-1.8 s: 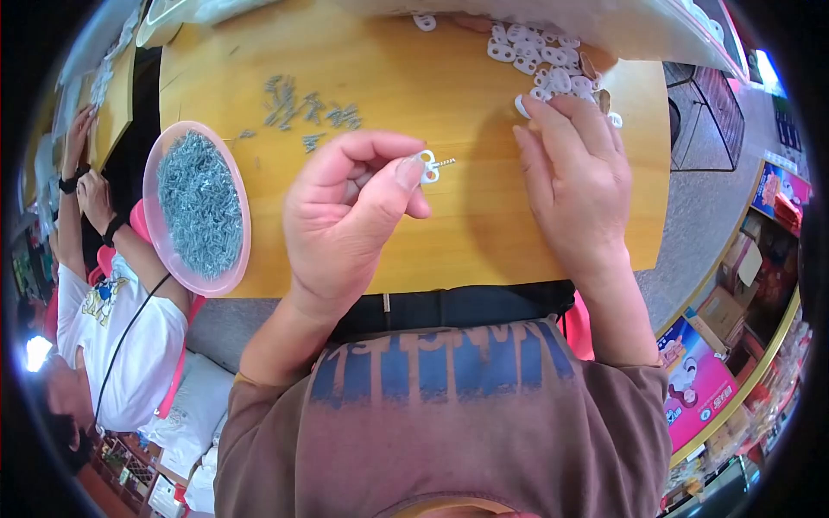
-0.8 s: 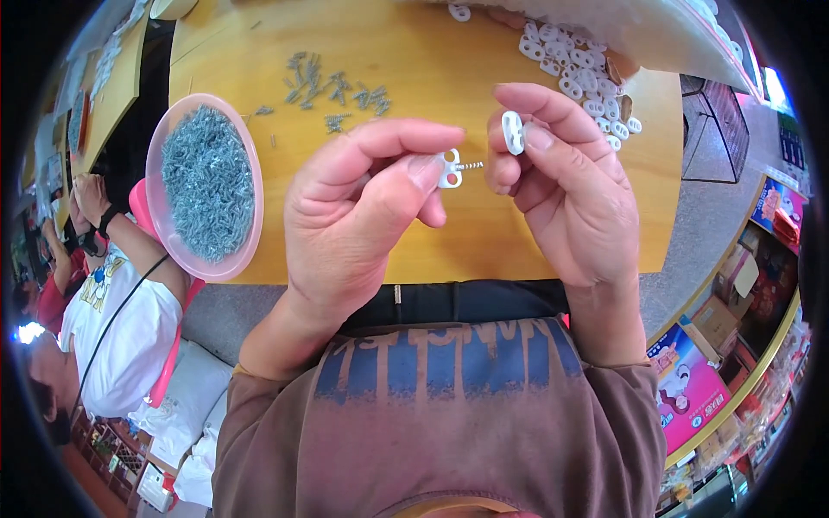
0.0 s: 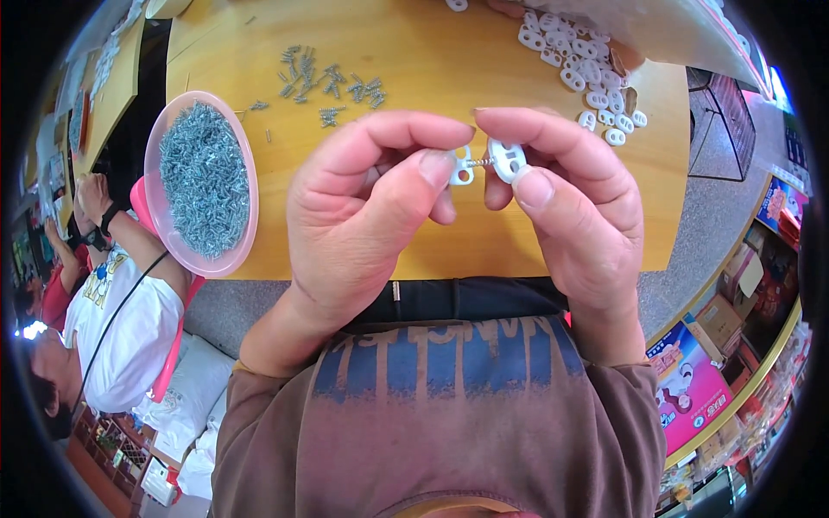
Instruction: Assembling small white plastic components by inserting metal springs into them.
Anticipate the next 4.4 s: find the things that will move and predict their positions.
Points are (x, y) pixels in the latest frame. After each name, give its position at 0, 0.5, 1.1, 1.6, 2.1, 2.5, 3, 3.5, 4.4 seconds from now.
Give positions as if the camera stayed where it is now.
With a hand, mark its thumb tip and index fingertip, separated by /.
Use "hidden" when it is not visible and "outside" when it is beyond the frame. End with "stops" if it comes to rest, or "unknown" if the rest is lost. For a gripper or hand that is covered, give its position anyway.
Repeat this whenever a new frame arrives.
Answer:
white plastic cord-lock plunger: (461, 167) (461, 165) (471, 168) (481, 170) (486, 168) (487, 181) (489, 203) (482, 207) (475, 203)
white oval cord-lock housing: (505, 159) (500, 157) (496, 160) (502, 157) (503, 158) (500, 161) (502, 180) (496, 185) (483, 180)
left hand: (433, 160)/(453, 128) (436, 160)/(450, 127) (445, 162)/(455, 127) (466, 177)/(470, 138) (471, 184)/(465, 136) (486, 209)/(465, 136) (494, 229)/(485, 158) (490, 226)/(486, 151) (473, 231)/(469, 147)
right hand: (537, 178)/(494, 115) (512, 180)/(485, 126) (511, 179)/(488, 123) (522, 175)/(511, 126) (527, 175)/(510, 132) (526, 172)/(496, 137) (534, 198)/(521, 155) (518, 215)/(508, 168) (496, 226)/(490, 158)

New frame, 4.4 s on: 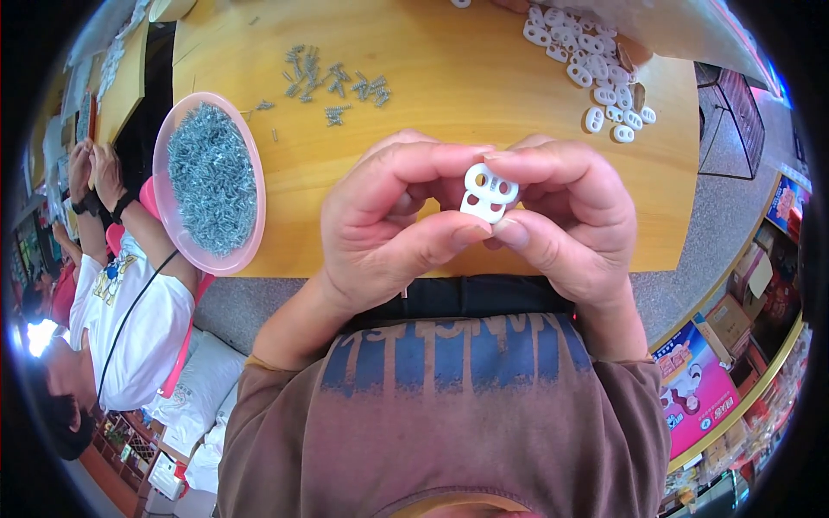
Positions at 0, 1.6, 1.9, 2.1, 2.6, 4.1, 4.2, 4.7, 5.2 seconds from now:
white plastic cord-lock plunger: (483, 207) (484, 224) (485, 227) (488, 232) (486, 239) hidden hidden hidden hidden
white oval cord-lock housing: (491, 184) (488, 205) (490, 210) (494, 215) (492, 226) hidden hidden hidden hidden
white oval cord-lock housing: (461, 3) (461, 3) (461, 3) (461, 3) (461, 3) (461, 3) (461, 3) (461, 3) (500, 58)
left hand: (481, 235)/(477, 151) (475, 244)/(476, 179) (481, 246)/(483, 186) (485, 249)/(486, 189) (483, 255)/(483, 201) unknown
right hand: (504, 230)/(498, 162) (491, 237)/(491, 184) (495, 241)/(488, 190) (494, 244)/(499, 194) (498, 254)/(498, 208) (496, 186)/(491, 148) (490, 190)/(486, 157) (482, 207)/(479, 189) (479, 204)/(472, 189)

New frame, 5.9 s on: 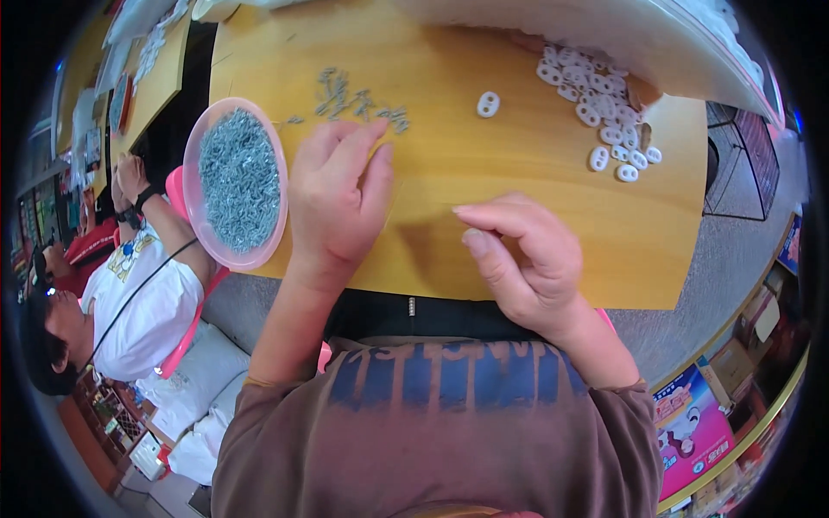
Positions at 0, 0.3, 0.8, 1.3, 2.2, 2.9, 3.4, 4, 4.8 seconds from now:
white plastic cord-lock plunger: hidden hidden hidden hidden (569, 117) (575, 118) (487, 173) (359, 218) (360, 217)
left hand: (381, 150)/(380, 128) (382, 157)/(381, 137) (561, 130)/(572, 114) (578, 119)/(587, 100) (542, 108)/(553, 96) (561, 121)/(559, 113) (471, 173)/(482, 151) (358, 223)/(374, 202) (361, 227)/(375, 208)
right hand: (472, 233)/(466, 215) (471, 228)/(461, 208) (456, 306)/(461, 286) (449, 287)/(459, 271) (441, 299)/(448, 285) (442, 293)/(451, 281) (438, 279)/(438, 270) (420, 109)/(414, 97) (322, 116)/(314, 106)

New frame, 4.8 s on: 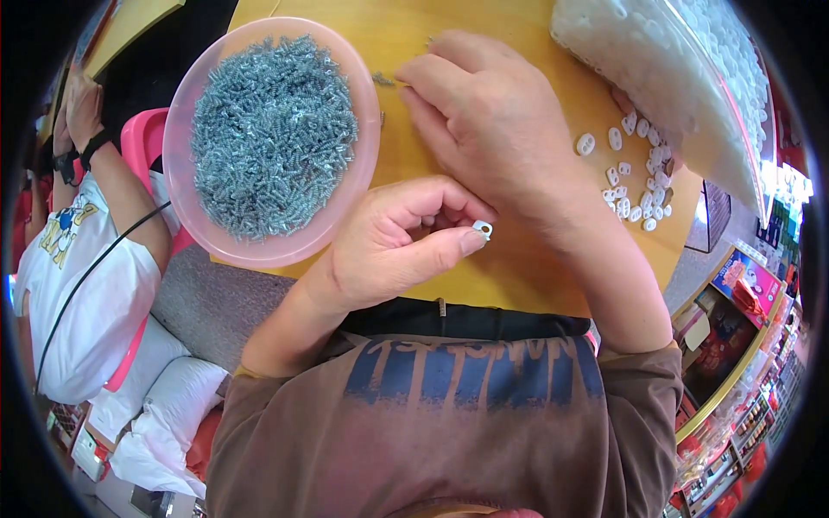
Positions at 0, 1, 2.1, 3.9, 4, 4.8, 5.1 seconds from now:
white plastic cord-lock plunger: (482, 231) (481, 233) (479, 236) (484, 236) (483, 236) (493, 214) (543, 237)
small metal spring: hidden hidden hidden hidden hidden (543, 185) (568, 235)
left hand: (474, 240)/(487, 220) (473, 246)/(487, 223) (473, 242)/(484, 225) (474, 247)/(485, 225) (474, 247)/(485, 225) (486, 221)/(492, 185) (525, 245)/(536, 203)
right hand: (431, 91)/(427, 75) (438, 166)/(442, 70) (483, 64)/(475, 33) (465, 49)/(478, 53) (465, 49)/(477, 53) (566, 179)/(570, 144) (594, 229)/(599, 188)

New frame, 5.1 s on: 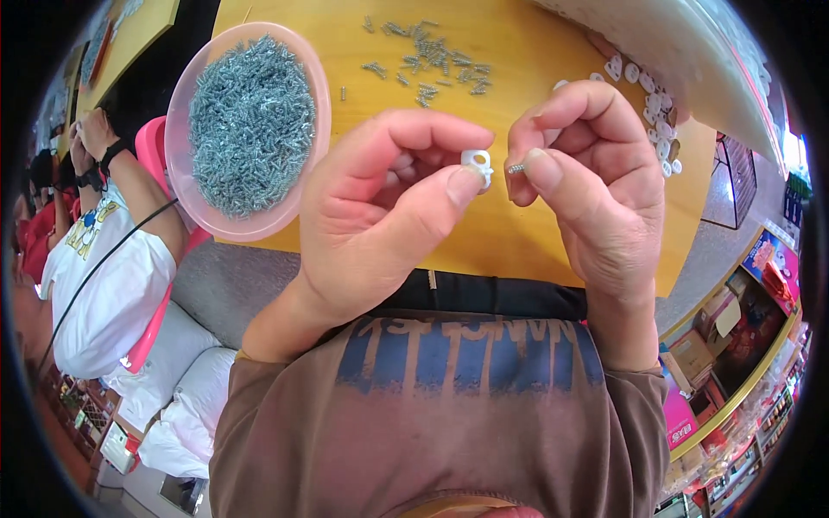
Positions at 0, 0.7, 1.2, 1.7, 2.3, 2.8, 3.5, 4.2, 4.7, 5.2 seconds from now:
white plastic cord-lock plunger: (477, 168) (506, 178) (506, 173) (503, 167) (510, 183) (489, 171) (479, 158) (524, 178) (559, 188) (558, 188)
small metal spring: (516, 168) (527, 180) (527, 179) (521, 174) hidden hidden (494, 165) (542, 186) (580, 197) (576, 196)
white oval cord-lock housing: hidden hidden hidden hidden (636, 167) (636, 167) (636, 167) (657, 182) (613, 199) (596, 207)
left hand: (465, 182)/(474, 138) (499, 197)/(507, 152) (497, 192)/(504, 151) (491, 192)/(494, 143) (492, 201)/(505, 162) (478, 194)/(488, 151) (471, 166)/(472, 133) (517, 184)/(520, 152) (553, 194)/(551, 163) (553, 196)/(554, 166)
right hand: (543, 157)/(548, 113) (551, 170)/(562, 132) (542, 178)/(559, 144) (541, 181)/(541, 156) (536, 188)/(531, 181) (521, 178)/(522, 178) (650, 184)/(659, 159) (665, 190)/(662, 163) (638, 197)/(609, 164) (619, 213)/(604, 173)

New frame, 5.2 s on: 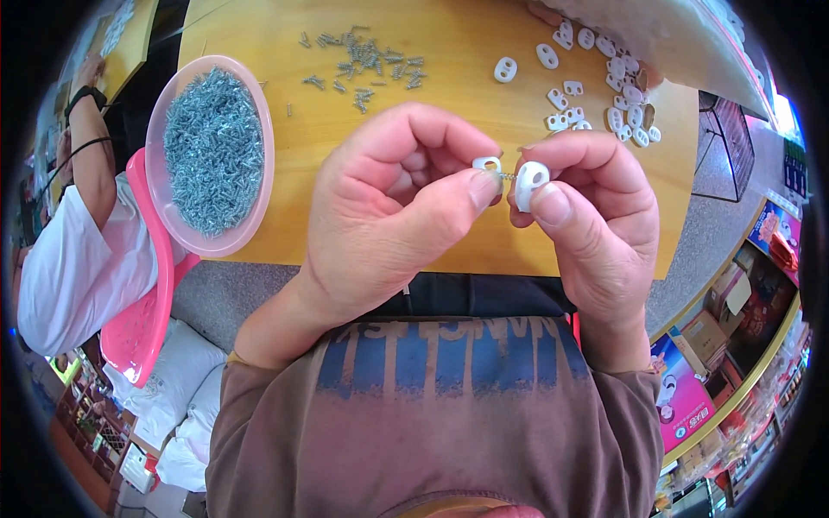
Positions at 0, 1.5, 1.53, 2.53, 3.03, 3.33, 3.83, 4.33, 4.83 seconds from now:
white plastic cord-lock plunger: (487, 171) (508, 177) (509, 177) (512, 205) (508, 210) (509, 210) (511, 220) (506, 211) (505, 220)
white oval cord-lock housing: (530, 185) (534, 170) (535, 170) (531, 186) (523, 190) (522, 189) (520, 197) (511, 189) (511, 203)
left hand: (480, 180)/(480, 148) (489, 194)/(496, 149) (490, 195)/(497, 148) (497, 237)/(500, 157) (493, 239)/(497, 168) (499, 232)/(500, 164) (496, 244)/(497, 170) (493, 231)/(497, 169) (491, 235)/(488, 184)
right hand: (556, 188)/(540, 145) (555, 192)/(538, 133) (557, 189)/(542, 132) (556, 204)/(544, 172) (540, 219)/(536, 176) (545, 218)/(534, 171) (539, 241)/(531, 180) (511, 226)/(523, 169) (504, 233)/(513, 182)

